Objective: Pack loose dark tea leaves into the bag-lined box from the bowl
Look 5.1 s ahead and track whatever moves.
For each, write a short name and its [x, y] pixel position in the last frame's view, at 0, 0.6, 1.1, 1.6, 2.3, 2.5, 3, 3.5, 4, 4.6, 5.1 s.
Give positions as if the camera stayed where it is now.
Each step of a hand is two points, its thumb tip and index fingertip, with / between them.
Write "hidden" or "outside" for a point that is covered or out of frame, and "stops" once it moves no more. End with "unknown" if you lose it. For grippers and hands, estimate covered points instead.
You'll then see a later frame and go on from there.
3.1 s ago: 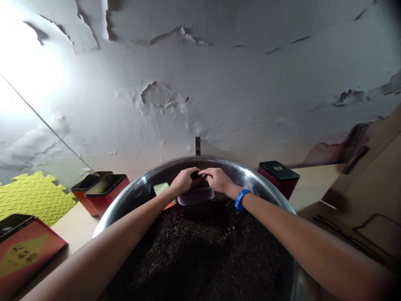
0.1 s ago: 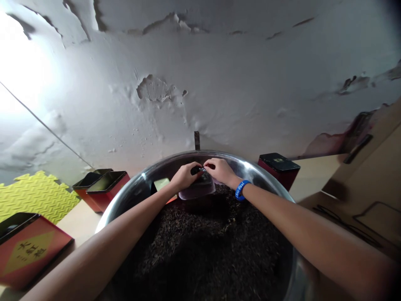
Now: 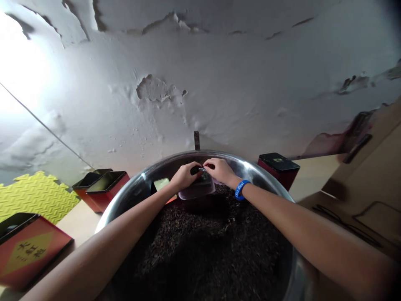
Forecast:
left hand: [203, 173]/[202, 168] [201, 171]/[200, 161] [199, 171]/[201, 163] [201, 172]/[202, 170] [199, 171]/[202, 170] [198, 171]/[202, 170] [197, 172]/[202, 170] [198, 172]/[201, 171] [199, 173]/[203, 171] [199, 172]/[202, 169] [242, 242]/[242, 226]

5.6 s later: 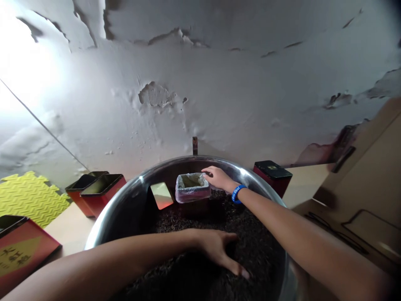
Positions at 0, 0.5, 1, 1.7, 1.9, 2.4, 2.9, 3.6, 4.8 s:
handful of dark tea leaves: hidden [232, 235] [186, 164] stops
left hand: [244, 278]/[237, 235] [242, 253]/[235, 225] [197, 169]/[196, 165] [196, 167]/[194, 164] [197, 168]/[195, 165] [196, 168]/[195, 164] stops
right hand: [204, 175]/[202, 171] [204, 176]/[201, 172] [204, 176]/[202, 175] [201, 178]/[199, 175] [201, 178]/[198, 176] [202, 174]/[195, 170] [206, 172]/[196, 170] [207, 178]/[194, 176] [205, 177]/[193, 168]

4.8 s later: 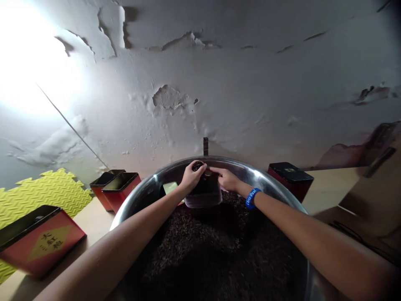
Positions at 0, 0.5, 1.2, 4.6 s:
right hand: [217, 178]/[204, 168] [219, 179]/[204, 172] [219, 179]/[204, 174] [220, 231]/[226, 230]

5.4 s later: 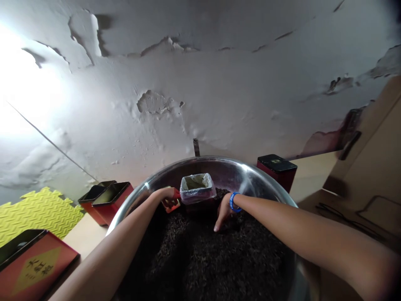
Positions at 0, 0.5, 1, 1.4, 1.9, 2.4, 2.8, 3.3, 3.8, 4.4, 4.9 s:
left hand: [184, 201]/[179, 203] [183, 200]/[178, 202] [183, 200]/[179, 202] [183, 199]/[179, 201] [184, 206]/[181, 208] [186, 217]/[184, 218] [189, 220]/[185, 219] [190, 219]/[185, 218] [196, 221]/[192, 224] [217, 222]/[215, 236] [216, 226]/[211, 238]

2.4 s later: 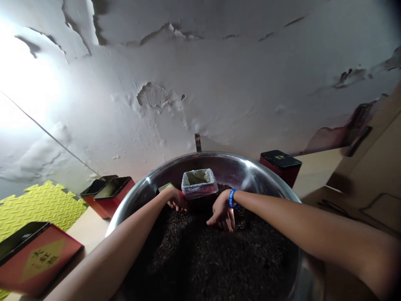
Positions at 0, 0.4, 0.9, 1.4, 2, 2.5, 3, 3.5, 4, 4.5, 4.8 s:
pinch of dark tea leaves: hidden hidden hidden hidden hidden hidden hidden [222, 221] [234, 237] [199, 172] [197, 170]
left hand: [187, 212]/[185, 213] [191, 215]/[186, 214] [192, 215]/[187, 213] [198, 217]/[194, 219] [220, 218]/[217, 231] [218, 222]/[213, 233] [224, 224]/[217, 237] [225, 229]/[224, 229] [235, 244]/[237, 247] [203, 176]/[206, 173] [199, 173]/[203, 170]
right hand: [206, 224]/[219, 226] [209, 222]/[221, 227] [211, 219]/[222, 223] [228, 197]/[237, 197] [227, 196]/[233, 197] [225, 195]/[230, 197] [225, 194]/[228, 195] [224, 195]/[227, 196] [223, 196]/[225, 196] [217, 161]/[215, 165] [208, 168]/[207, 169]

